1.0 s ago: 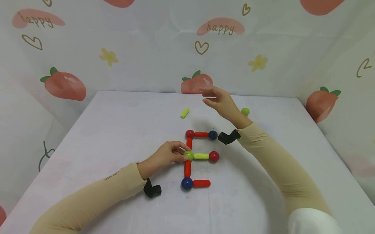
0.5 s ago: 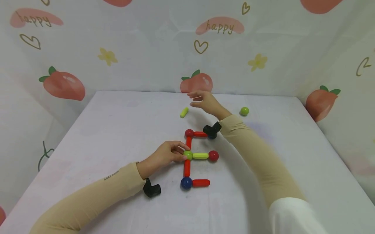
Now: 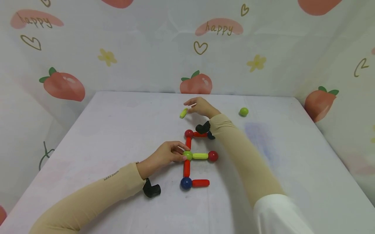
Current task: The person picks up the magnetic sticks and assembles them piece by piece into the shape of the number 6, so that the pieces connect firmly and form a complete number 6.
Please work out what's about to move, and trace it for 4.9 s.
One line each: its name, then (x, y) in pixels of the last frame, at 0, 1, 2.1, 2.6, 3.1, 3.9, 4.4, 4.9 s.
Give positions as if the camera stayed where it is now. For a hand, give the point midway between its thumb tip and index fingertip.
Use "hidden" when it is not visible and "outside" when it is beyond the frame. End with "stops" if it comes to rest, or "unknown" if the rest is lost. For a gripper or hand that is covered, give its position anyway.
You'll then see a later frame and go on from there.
yellow-green magnetic stick: (183, 113) (184, 116) (192, 111) (201, 117) (207, 126) (216, 143) (217, 163) (218, 172)
right hand: (184, 108) (183, 116) (191, 112) (200, 119) (206, 127) (214, 145) (216, 163) (217, 171)

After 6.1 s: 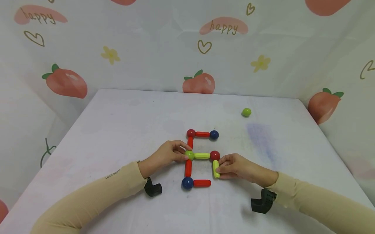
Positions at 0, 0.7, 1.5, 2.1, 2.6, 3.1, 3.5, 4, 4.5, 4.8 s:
left hand: (188, 156) (188, 156) (188, 155) (188, 152) (197, 172) (199, 185) stops
right hand: (214, 169) (215, 168) (215, 168) (215, 168) (215, 168) (215, 168) (214, 168) (217, 167) (233, 134) (245, 110)

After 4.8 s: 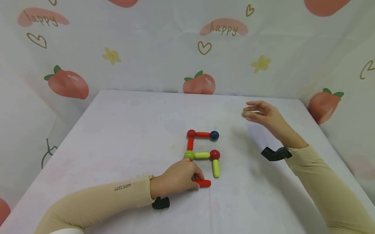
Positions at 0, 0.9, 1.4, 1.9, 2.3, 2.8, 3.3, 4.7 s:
green magnetic ball: (246, 112) (246, 112) (247, 112) (246, 112) (243, 111) (231, 124) (223, 151) (218, 186)
right hand: (245, 110) (245, 106) (243, 111) (243, 110) (240, 109) (227, 123) (219, 152) (216, 188)

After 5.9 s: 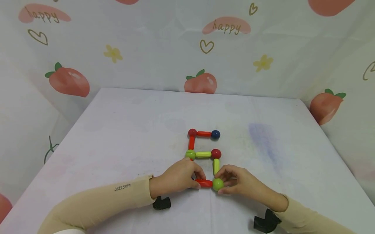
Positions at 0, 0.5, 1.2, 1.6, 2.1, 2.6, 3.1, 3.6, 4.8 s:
right hand: (216, 186) (221, 171) (216, 168) stops

